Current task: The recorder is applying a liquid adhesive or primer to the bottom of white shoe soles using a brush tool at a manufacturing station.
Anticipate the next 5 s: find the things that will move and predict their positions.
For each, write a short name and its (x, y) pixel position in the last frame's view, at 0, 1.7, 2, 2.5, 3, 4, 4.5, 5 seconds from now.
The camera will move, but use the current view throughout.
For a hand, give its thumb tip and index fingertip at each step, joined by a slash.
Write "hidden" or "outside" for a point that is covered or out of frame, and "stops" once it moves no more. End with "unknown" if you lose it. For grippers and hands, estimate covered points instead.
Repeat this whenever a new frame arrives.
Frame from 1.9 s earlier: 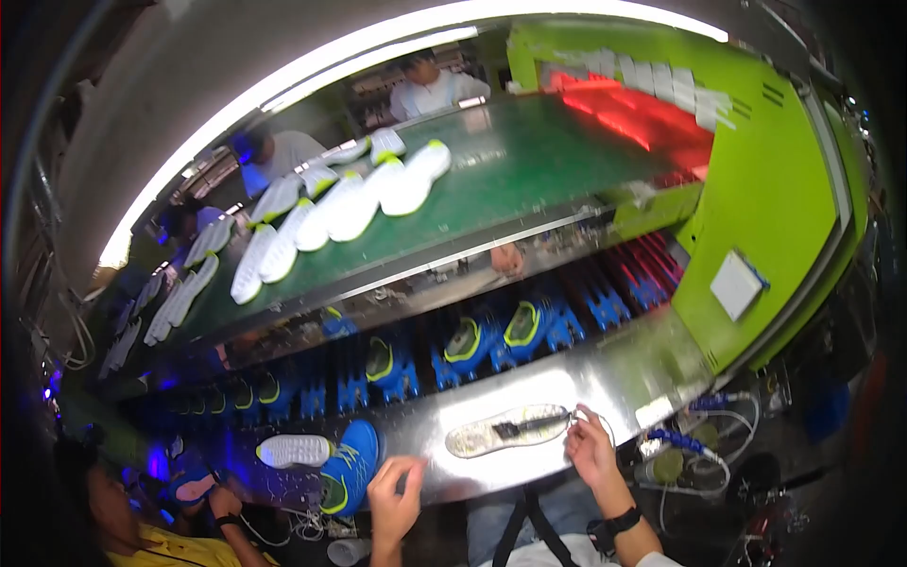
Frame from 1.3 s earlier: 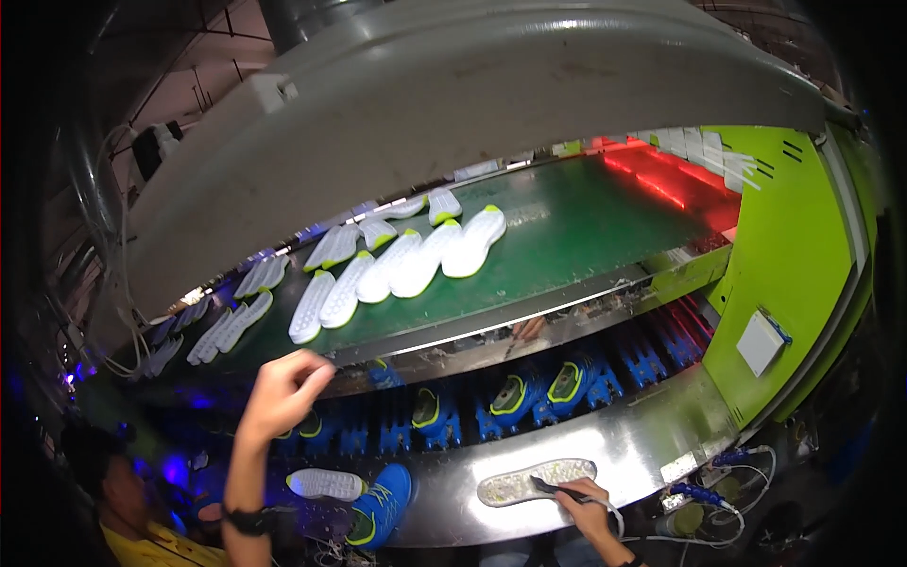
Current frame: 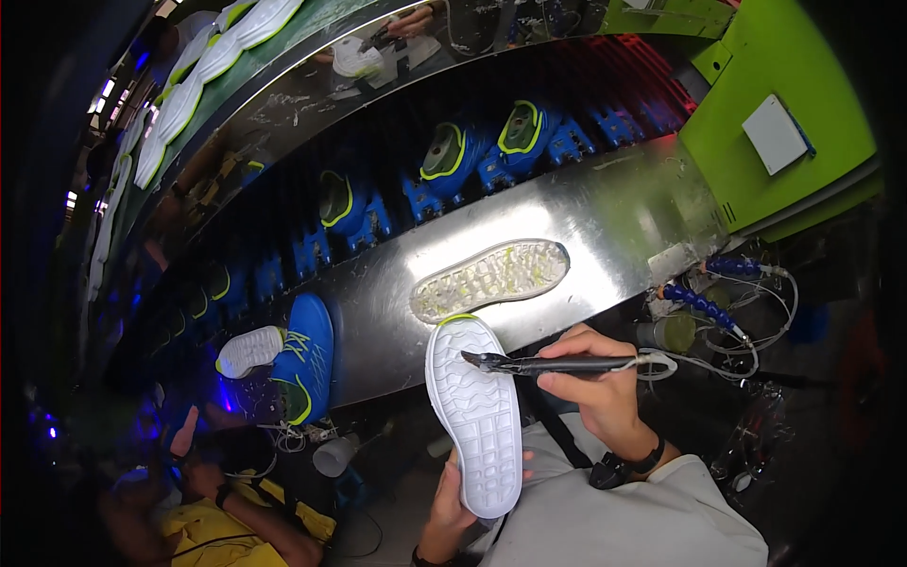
black glue brush with hose: (546, 364) (504, 427) (461, 392) (479, 521) (524, 526) (540, 408) (549, 482) (633, 341)
white sole with lime tip: (475, 414) (403, 428) (451, 438) (427, 415) (459, 388) (446, 357) (447, 218) outside
white sole with lime tip: (266, 20) (266, 20) (266, 20) (266, 20) (266, 20) (266, 20) (266, 20) (323, 8)
left hand: (448, 464)/(492, 425) (340, 459)/(384, 408) (405, 475)/(443, 422) (392, 467)/(422, 417) (375, 434)/(452, 380) (340, 418)/(426, 354) (308, 314)/(376, 183) (263, 20)/(255, 50)
right hand: (542, 378)/(545, 351) (492, 452)/(490, 428) (452, 411)/(445, 387) (472, 510)/(457, 499) (537, 534)/(515, 515) (520, 447)/(508, 421) (543, 479)/(541, 464) (638, 354)/(650, 327)

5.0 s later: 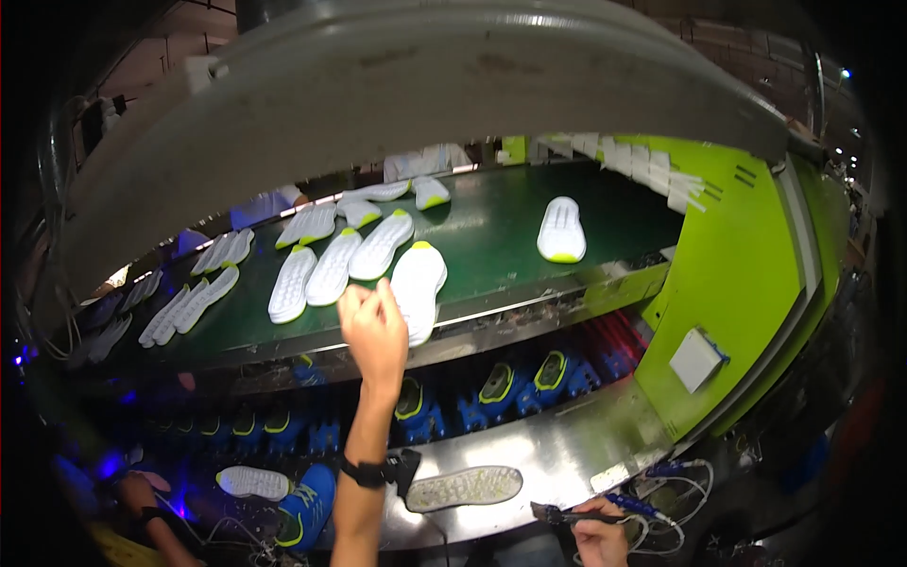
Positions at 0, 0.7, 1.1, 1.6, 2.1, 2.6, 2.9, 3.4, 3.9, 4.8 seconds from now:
black glue brush with hose: (574, 516) (537, 530) outside outside outside (464, 561) outside outside (445, 548) outside
white sole with lime tip: (417, 291) (459, 560) outside (436, 537) (449, 555) outside outside outside outside (434, 535)
left hand: (387, 292)/(376, 308) outside outside (397, 559)/(446, 544) (408, 554)/(445, 559) outside outside outside/(403, 566) outside (364, 558)/(425, 539)
right hand: (578, 523)/(585, 507) (534, 543)/(543, 526) outside/(411, 562) outside outside outside/(461, 552) outside outside/(459, 565) (442, 552)/(444, 538) outside

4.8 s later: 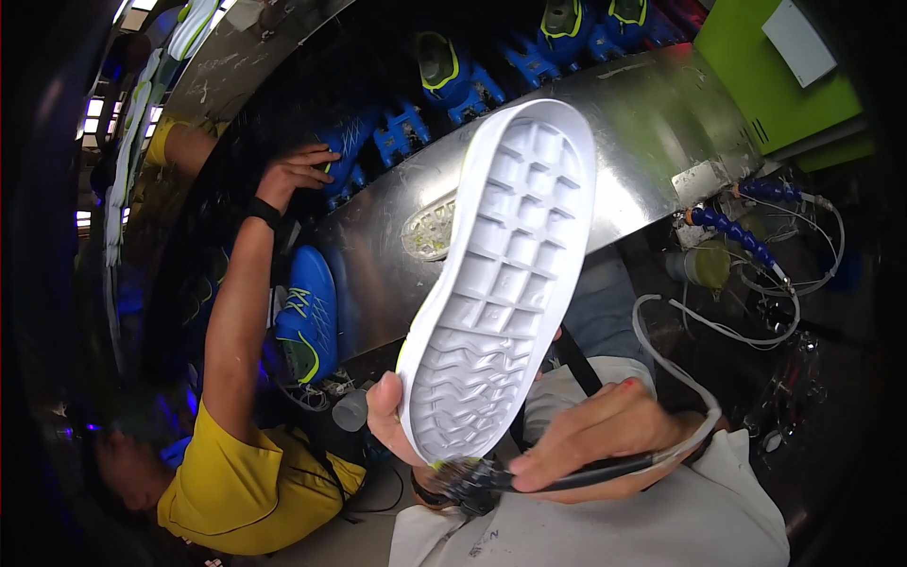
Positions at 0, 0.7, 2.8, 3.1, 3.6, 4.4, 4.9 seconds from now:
black glue brush with hose: (546, 476) (503, 467) (705, 261) (703, 274) (627, 304) (488, 496) (542, 387)
white sole with lime tip: hidden hidden hidden outside (493, 330) (463, 312) (391, 397)
left hand: (378, 363)/(483, 284) (373, 378)/(453, 316) outside outside (481, 384)/(509, 345) (409, 344)/(491, 319) (351, 414)/(407, 378)
right hand: (565, 480)/(542, 471) (518, 486)/(490, 456) (688, 293)/(700, 273) (705, 283)/(713, 269) (608, 320)/(618, 289) (492, 505)/(472, 501) (526, 408)/(532, 378)

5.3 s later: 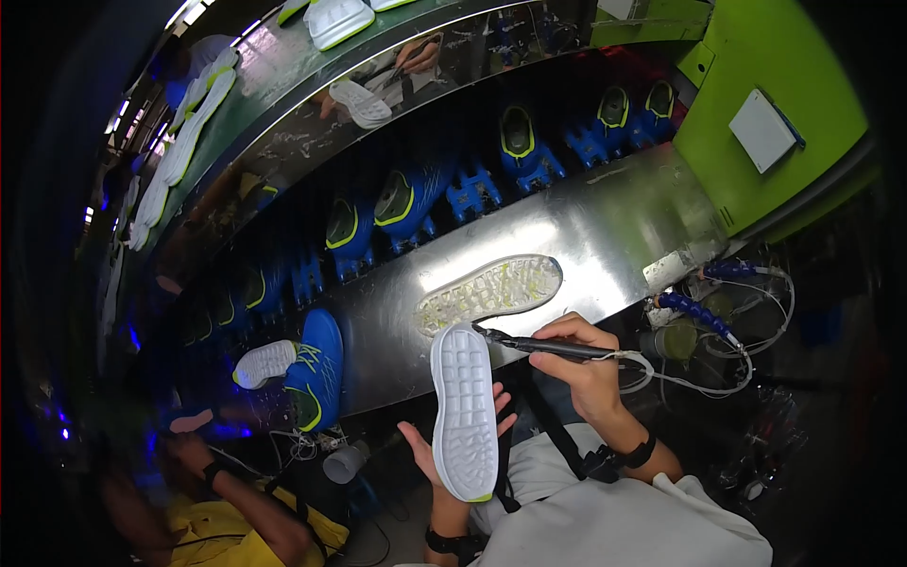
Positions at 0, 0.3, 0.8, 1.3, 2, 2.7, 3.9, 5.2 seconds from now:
black glue brush with hose: (546, 346) (494, 372) (497, 478) (557, 488) (490, 503) (721, 398) (434, 408) (491, 439)
white sole with lime tip: (465, 411) (484, 420) (455, 395) (502, 378) (466, 360) outside hidden hidden
white sole with lime tip: (337, 20) (337, 20) (337, 20) (337, 20) (337, 20) (337, 20) (439, 439) (434, 440)
left hand: (408, 420)/(468, 380) (438, 447)/(465, 406) (394, 436)/(436, 385) (400, 399)/(477, 376) (359, 391)/(447, 344) outside (405, 488)/(434, 451) (379, 462)/(431, 423)
right hand: (532, 360)/(536, 339) (485, 379)/(482, 357) (488, 479)/(479, 465) (568, 503)/(556, 496) (499, 515)/(479, 494) (715, 395)/(715, 384) (431, 421)/(426, 398) (484, 447)/(482, 426)

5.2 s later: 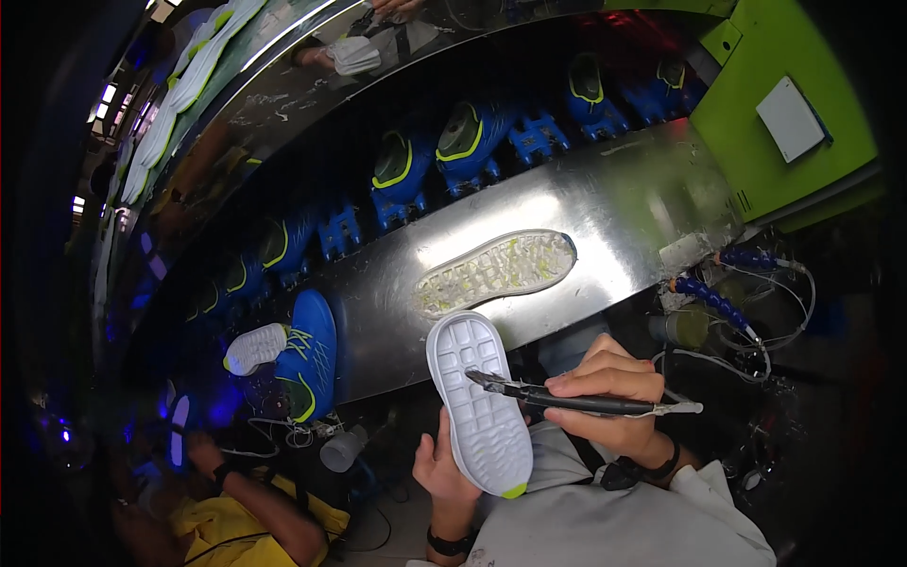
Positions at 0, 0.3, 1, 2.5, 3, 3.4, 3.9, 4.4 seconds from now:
black glue brush with hose: (560, 400) (481, 434) (548, 474) (687, 371) (690, 361) (442, 419) (499, 497) (490, 541)
white sole with lime tip: (479, 405) (481, 417) (509, 367) hidden hidden hidden hidden hidden
white sole with lime tip: hidden hidden hidden outside (486, 376) (443, 463) (421, 413) (324, 401)
left hand: (413, 433)/(472, 388) (441, 442)/(472, 403) (400, 384)/(487, 333) outside (545, 439)/(540, 354) (421, 493)/(462, 452) (388, 433)/(452, 391) (322, 444)/(357, 397)
right hand: (549, 410)/(554, 384) (486, 424)/(478, 409) (548, 498)/(535, 477) (691, 400)/(693, 380) (664, 384)/(677, 355) (437, 443)/(429, 423) (487, 517)/(479, 498) (501, 538)/(481, 530)

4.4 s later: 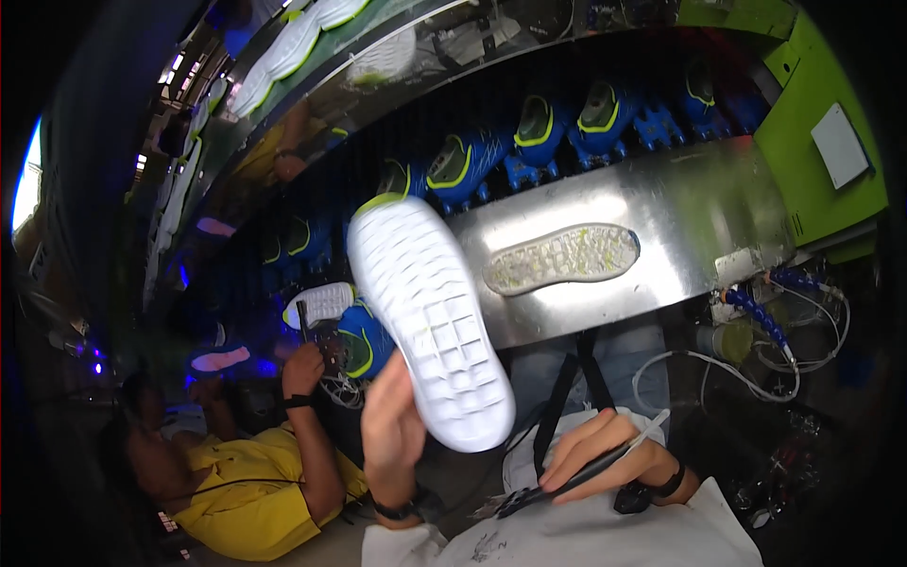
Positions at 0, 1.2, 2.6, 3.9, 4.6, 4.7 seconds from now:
black glue brush with hose: (560, 485) (591, 376) (641, 409) (710, 388) (682, 341) (676, 349)
white sole with lime tip: (429, 323) (512, 376) (554, 341) (586, 16) outside outside
white sole with lime tip: (337, 10) (337, 10) (337, 10) (337, 10) (479, 236) (557, 336)
left hand: (416, 367)/(454, 330) (447, 417)/(503, 370) (445, 354)/(528, 327) (472, 25)/outside (513, 356)/(504, 290) (521, 420)/(561, 354)
right hand: (568, 485)/(557, 470) (576, 399)/(588, 369) (622, 444)/(624, 421) (719, 410)/(723, 386) (676, 361)/(686, 332) (669, 369)/(684, 343)

